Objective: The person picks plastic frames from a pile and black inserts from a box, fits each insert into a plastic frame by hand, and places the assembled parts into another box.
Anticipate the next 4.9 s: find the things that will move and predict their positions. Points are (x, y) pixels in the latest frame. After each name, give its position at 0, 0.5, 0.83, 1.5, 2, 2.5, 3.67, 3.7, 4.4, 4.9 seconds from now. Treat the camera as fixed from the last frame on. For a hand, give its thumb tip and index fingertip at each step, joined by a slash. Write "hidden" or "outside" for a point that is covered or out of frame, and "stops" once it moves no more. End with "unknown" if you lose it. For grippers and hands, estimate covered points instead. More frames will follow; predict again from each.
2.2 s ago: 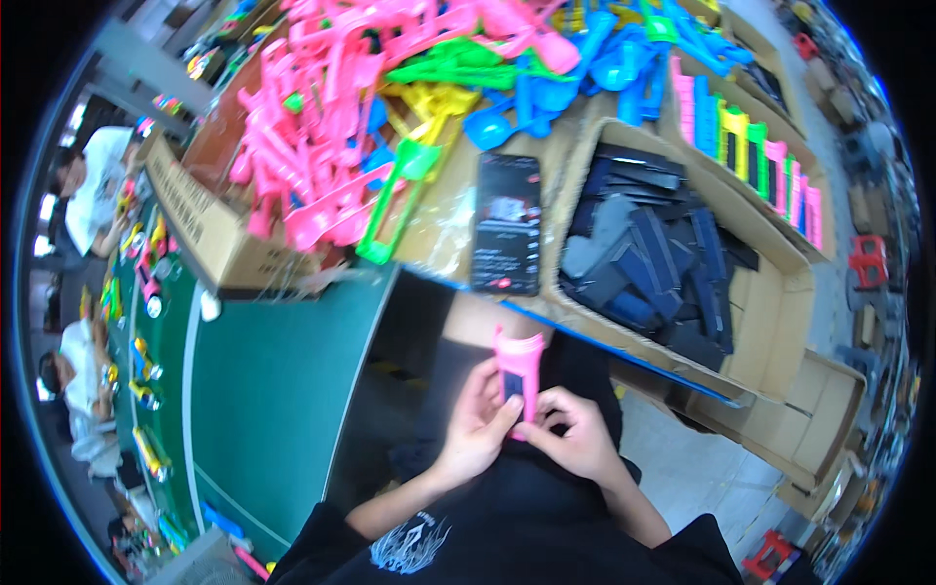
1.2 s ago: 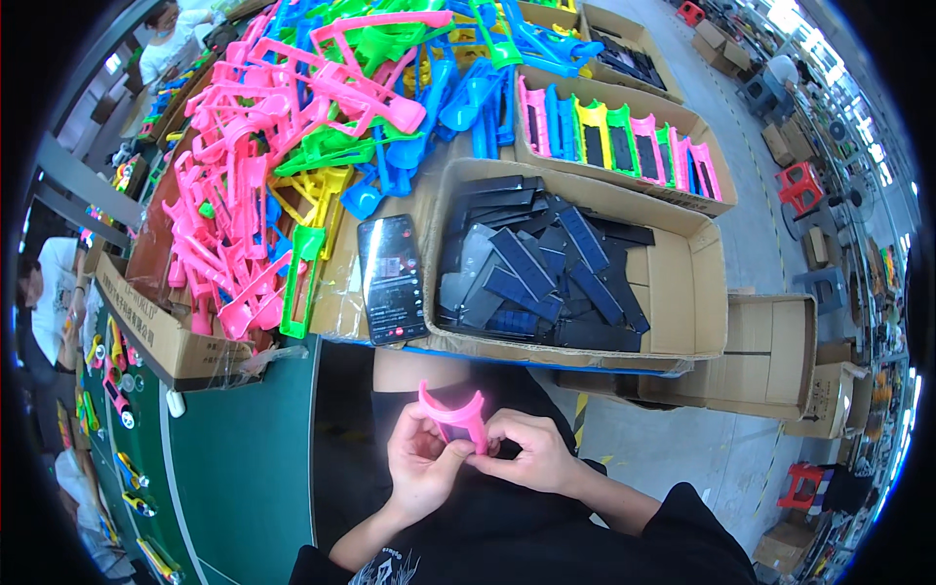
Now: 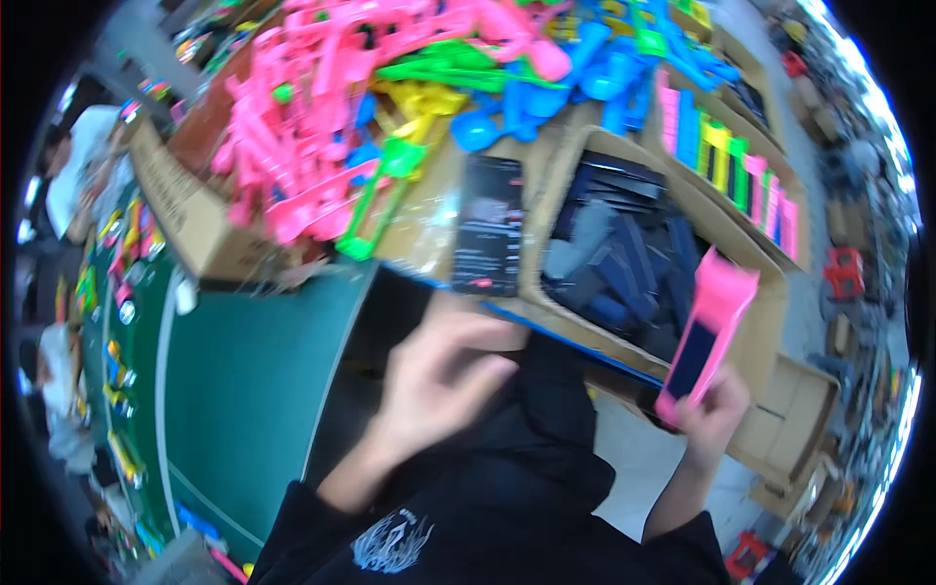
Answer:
pink plastic frame with black insert: (705, 336) (780, 214) (780, 211) (785, 208) (777, 210) (786, 208) (783, 230) stops
green plastic frame: (380, 199) (380, 199) (380, 199) (380, 199) (380, 199) (377, 192) (361, 200) (359, 204) (405, 327) (593, 371)
black rectangular insert: (684, 252) (684, 252) (684, 252) (684, 252) (684, 252) (684, 252) (678, 249) (677, 250) (667, 357) (582, 397)
left hand: (504, 367)/(499, 333) (343, 284)/(340, 272) (339, 277)/(335, 269) (358, 258)/(353, 249) (355, 259)/(350, 252) (354, 258)/(351, 250) (357, 222)/(357, 209) (360, 222)/(363, 212) (379, 337)/(395, 309) (552, 394)/(544, 349)
right hand: (670, 399)/(693, 390) (771, 211)/(778, 230) (771, 212)/(778, 228) (780, 215)/(782, 213) (763, 208)/(764, 223) (765, 213)/(770, 226) (675, 275)/(688, 260) (676, 276)/(686, 260) (654, 366)/(658, 350) (577, 429)/(583, 405)

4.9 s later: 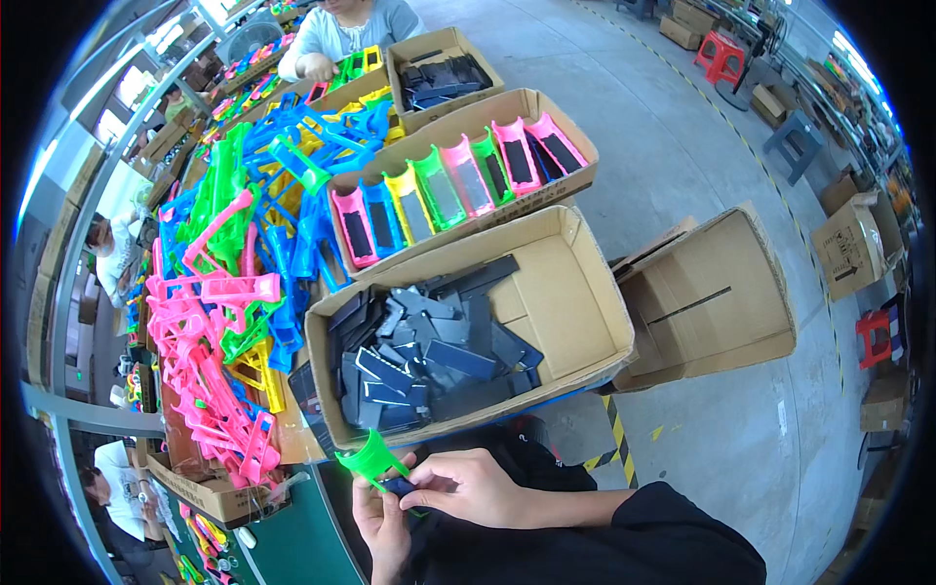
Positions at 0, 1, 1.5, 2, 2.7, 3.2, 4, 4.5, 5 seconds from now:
green plastic frame: (380, 471) (399, 501) (395, 503) (393, 506) (383, 503) (392, 498) (543, 141) (564, 129) (575, 118)
black rectangular insert: (398, 486) (413, 503) (406, 513) (404, 518) (396, 507) (405, 503) (542, 149) hidden hidden
left hand: (389, 491)/(382, 463) (429, 509)/(426, 485) (425, 505)/(427, 483) (420, 503)/(432, 481) (409, 503)/(403, 485) (429, 504)/(417, 486) (398, 491)/(404, 477) stops
right hand: (410, 506)/(415, 486) (436, 514)/(429, 476) (422, 504)/(422, 484) (424, 503)/(426, 485) (441, 523)/(441, 511) (446, 517)/(454, 505) (564, 148)/(583, 140) (578, 137)/(590, 123) (589, 127)/(594, 119)

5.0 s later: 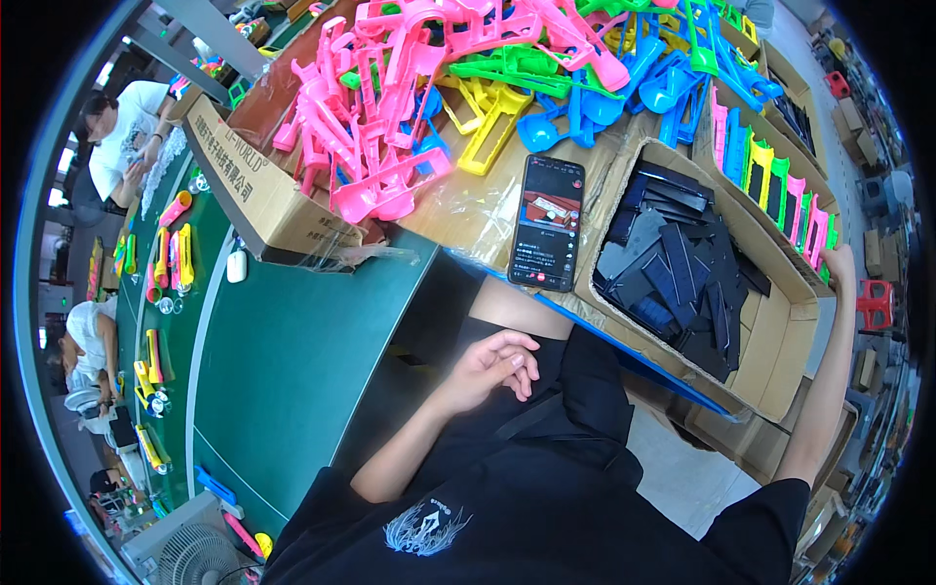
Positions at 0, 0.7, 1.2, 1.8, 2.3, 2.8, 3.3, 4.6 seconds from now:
pink plastic frame: (389, 183) (389, 183) (389, 183) (389, 183) (389, 183) (378, 180) (391, 173) (448, 177)
left hand: (518, 357)/(534, 347) (520, 357)/(537, 347) (507, 357)/(524, 346) (487, 305)/(489, 292) (447, 219)/(446, 199) (443, 180)/(445, 161) (417, 181)/(422, 165) (412, 174)/(406, 120)
right hand: (821, 249)/(825, 249) (821, 253)/(822, 257) (814, 255)/(828, 262) (815, 257)/(829, 259) (802, 243)/(812, 237) (806, 246)/(812, 234) outside (669, 299)/(690, 248)

